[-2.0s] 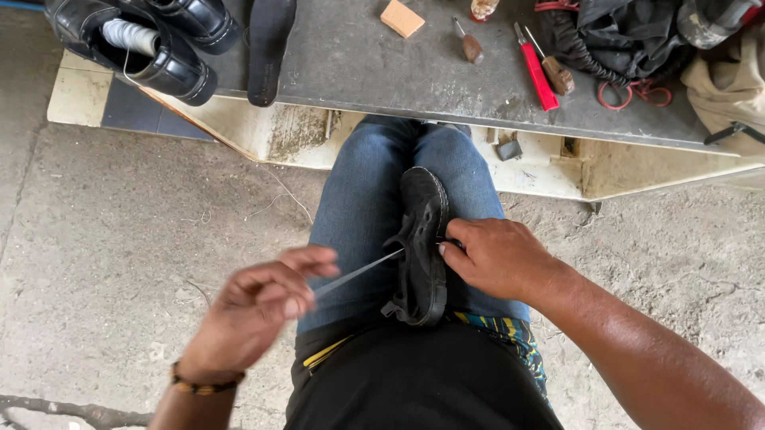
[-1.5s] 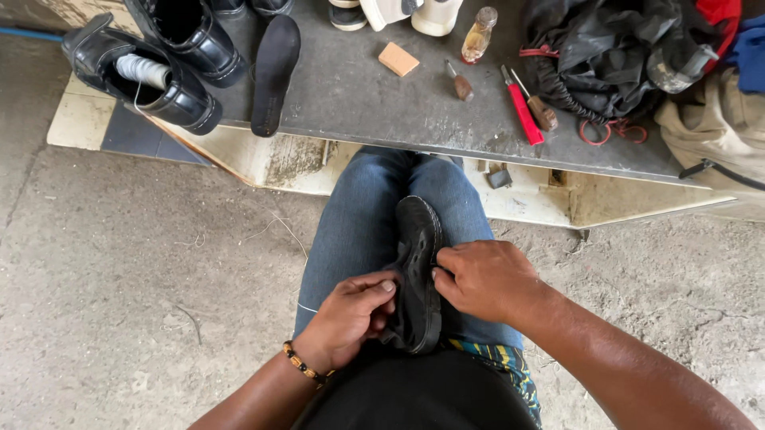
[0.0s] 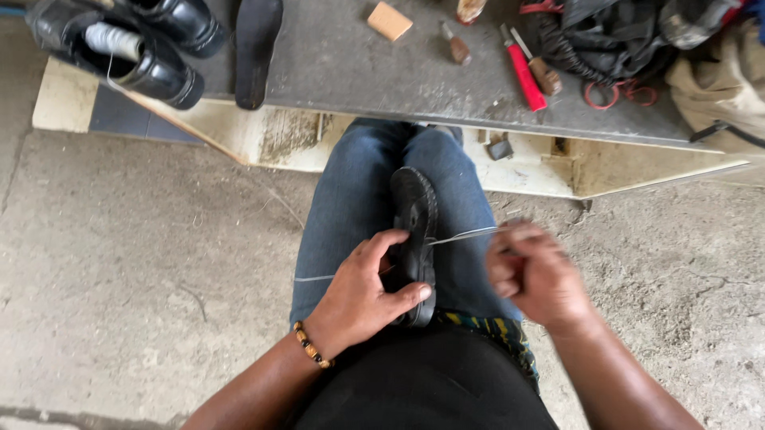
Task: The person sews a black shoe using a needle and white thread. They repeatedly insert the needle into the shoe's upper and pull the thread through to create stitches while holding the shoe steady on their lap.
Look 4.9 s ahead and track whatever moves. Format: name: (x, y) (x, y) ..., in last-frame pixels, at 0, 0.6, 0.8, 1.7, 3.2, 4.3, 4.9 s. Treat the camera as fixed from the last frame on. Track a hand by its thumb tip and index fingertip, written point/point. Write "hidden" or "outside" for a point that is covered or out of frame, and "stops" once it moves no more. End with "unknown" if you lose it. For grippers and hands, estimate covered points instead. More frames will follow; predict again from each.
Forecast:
red-handled stitching awl needle: (507, 236) (444, 262) (456, 248) (714, 279) (477, 248) (446, 260) (443, 254)
white thread: (460, 236) (340, 237) (339, 245) (474, 228) (368, 241) (459, 226) (459, 226)
left hand: (426, 288)/(410, 230) (230, 218)/(230, 200) (292, 237)/(287, 206) (381, 280)/(389, 234) (364, 249)/(349, 246) (420, 273)/(407, 276) (419, 275)/(413, 272)
right hand: (515, 230)/(504, 251) (410, 286)/(437, 262) (449, 256)/(446, 247) (732, 282)/(713, 272) (439, 254)/(449, 236) (450, 261)/(431, 242) (448, 250)/(432, 247)

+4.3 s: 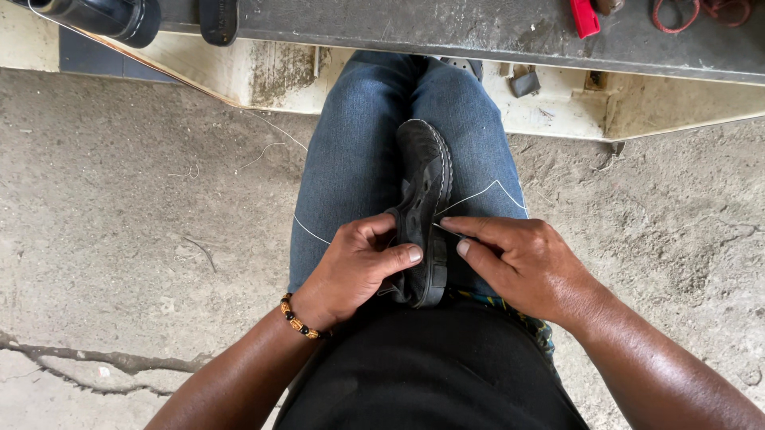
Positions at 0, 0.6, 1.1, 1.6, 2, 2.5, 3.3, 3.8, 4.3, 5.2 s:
black shoe: (422, 215) (423, 210) (420, 209) (426, 200) (420, 200) (428, 220) (422, 215) stops
red-handled stitching awl needle: (460, 238) (456, 230) (447, 228) (473, 212) (452, 206) (464, 222) (485, 216) (476, 228) (568, 230) (474, 220)
white thread: (476, 196) (476, 196) (476, 196) (476, 196) (361, 254) (314, 242) (310, 245) (469, 192) (485, 210) (370, 221)
left hand: (429, 251)/(414, 255) (428, 251)/(421, 247) (424, 250)/(418, 248) (405, 257)/(398, 218) (305, 323)/(311, 308) (414, 240)/(424, 223) (407, 243)/(428, 235) (430, 266)/(400, 225) (426, 263)/(404, 231) (370, 247)/(358, 201)
right hand: (464, 240)/(443, 217) (462, 226)/(443, 220) (452, 234)/(457, 234) (455, 225)/(457, 208) (445, 213)/(471, 218) (448, 233)/(466, 227) (452, 221)/(500, 216) (458, 232)/(463, 224) (578, 201)/(550, 216) (463, 229)/(459, 206)

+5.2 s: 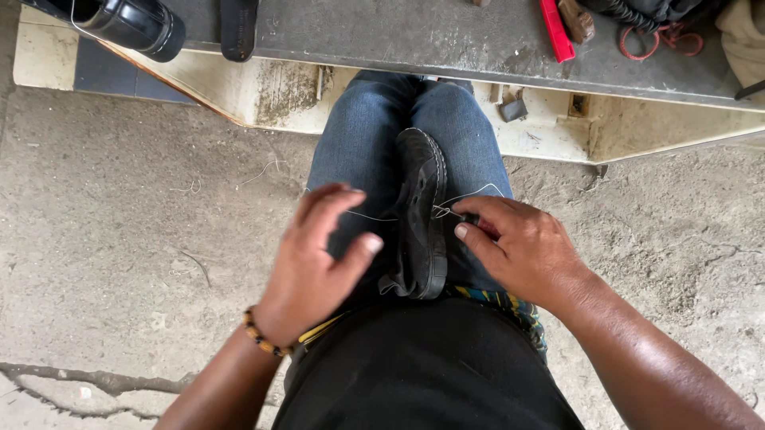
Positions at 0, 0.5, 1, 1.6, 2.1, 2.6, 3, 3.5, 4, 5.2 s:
red-handled stitching awl needle: (469, 219) (501, 242) (459, 227) (482, 230) (481, 228) (463, 218) (467, 217) (453, 219) (456, 219) (459, 237)
white thread: (373, 217) (471, 193) (360, 213) (469, 197) (469, 197) (469, 197) (351, 231) (385, 241) (308, 244) (345, 209)
left hand: (373, 238)/(364, 195) (425, 246)/(414, 195) (321, 205)/(309, 223) (418, 250)/(401, 236) (417, 254)/(410, 257) (419, 252)/(410, 258) (310, 248)/(315, 234) (372, 247)/(388, 234) (398, 250)/(412, 222) (253, 196)/(259, 175)
right hand: (458, 226)/(455, 206) (478, 250)/(480, 247) (421, 248)/(449, 219) (468, 239)/(464, 213) (469, 237)/(461, 222) (447, 229)/(453, 217) (457, 224)/(458, 211) (440, 223)/(467, 229) (442, 228)/(467, 225) (425, 254)/(453, 231)

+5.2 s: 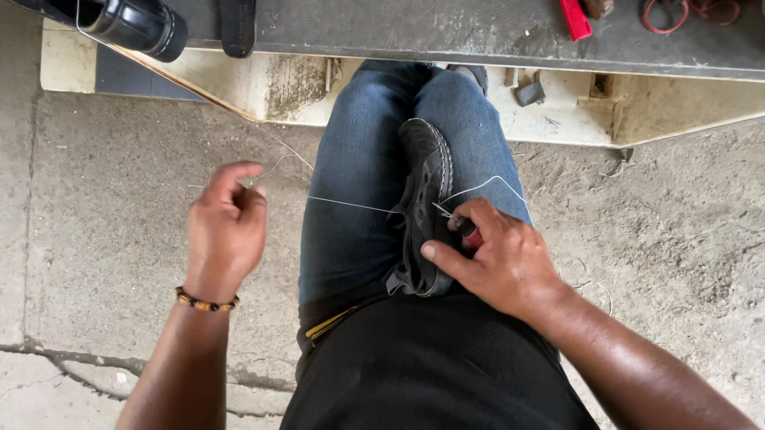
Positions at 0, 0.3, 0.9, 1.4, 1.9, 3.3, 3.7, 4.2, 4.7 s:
red-handled stitching awl needle: (465, 231) (478, 201) (474, 211) (500, 238) (494, 230) (528, 243) (465, 223) (461, 222) (563, 181)
white thread: (349, 204) (353, 209) (448, 211) (449, 217) (451, 216) (483, 232) (387, 221) (372, 210) (477, 190)
left hand: (258, 193)/(263, 172) (309, 206)/(305, 170) (390, 240)/(400, 183) (397, 241)/(406, 189) (397, 244)/(405, 201) (401, 243)/(393, 209) (394, 238)/(375, 226) (344, 204)/(321, 223) (402, 247)/(402, 243)
right hand: (431, 249)/(460, 225) (471, 206)/(467, 191) (469, 218)/(463, 202) (483, 249)/(474, 224) (479, 233)/(471, 215) (519, 216)/(525, 253) (419, 232)/(469, 230) (427, 233)/(472, 238) (548, 188)/(542, 170)

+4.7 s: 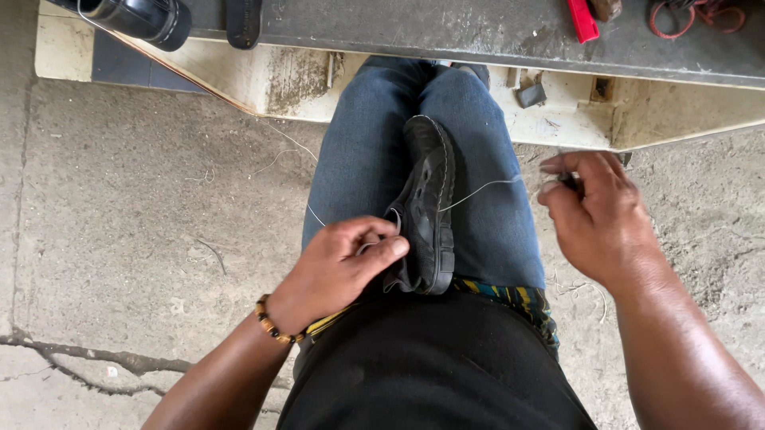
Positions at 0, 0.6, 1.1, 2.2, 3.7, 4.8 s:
red-handled stitching awl needle: (567, 182) (484, 236) (478, 234) (453, 230) (460, 217) (470, 236)
white thread: (480, 189) (410, 216) (409, 217) (413, 220) (313, 235) (357, 202)
left hand: (405, 244)/(404, 240) (434, 246)/(431, 234) (427, 247)/(428, 228) (428, 248)/(427, 228) (413, 243)/(428, 215) (309, 199)/(316, 184)
right hand: (552, 189)/(546, 171) (470, 239)/(452, 215) (466, 231)/(447, 214) (460, 233)/(454, 231) (445, 226)/(469, 227) (428, 261)/(463, 236)

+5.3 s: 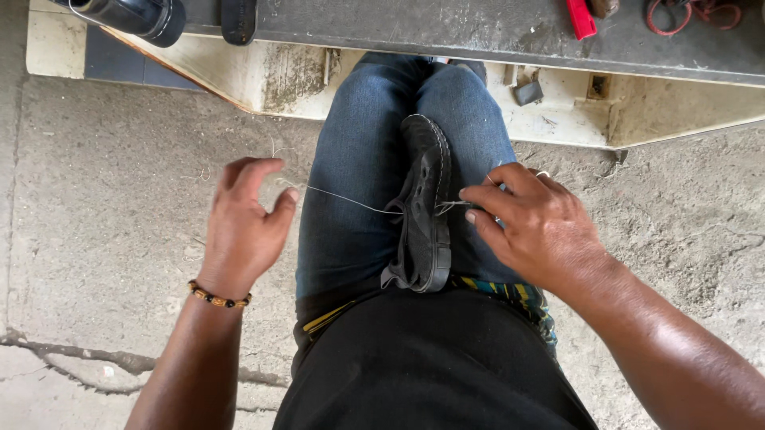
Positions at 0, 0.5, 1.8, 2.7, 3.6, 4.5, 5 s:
red-handled stitching awl needle: (476, 207) (478, 220) (485, 238) (531, 243) (537, 239) (469, 217) (521, 245)
white thread: (353, 201) (450, 218) (451, 230) (480, 215) (491, 226) (380, 204) (474, 206)
left hand: (291, 194)/(281, 163) (383, 232)/(396, 196) (401, 239)/(407, 207) (406, 244)/(411, 216) (408, 241)/(407, 222) (351, 199)/(326, 219) (416, 239)/(418, 219)
right hand: (473, 210)/(466, 196) (473, 225)/(469, 212) (479, 234)/(468, 224) (522, 255)/(517, 236) (527, 221)/(536, 256) (432, 229)/(465, 221) (493, 241)/(490, 222)

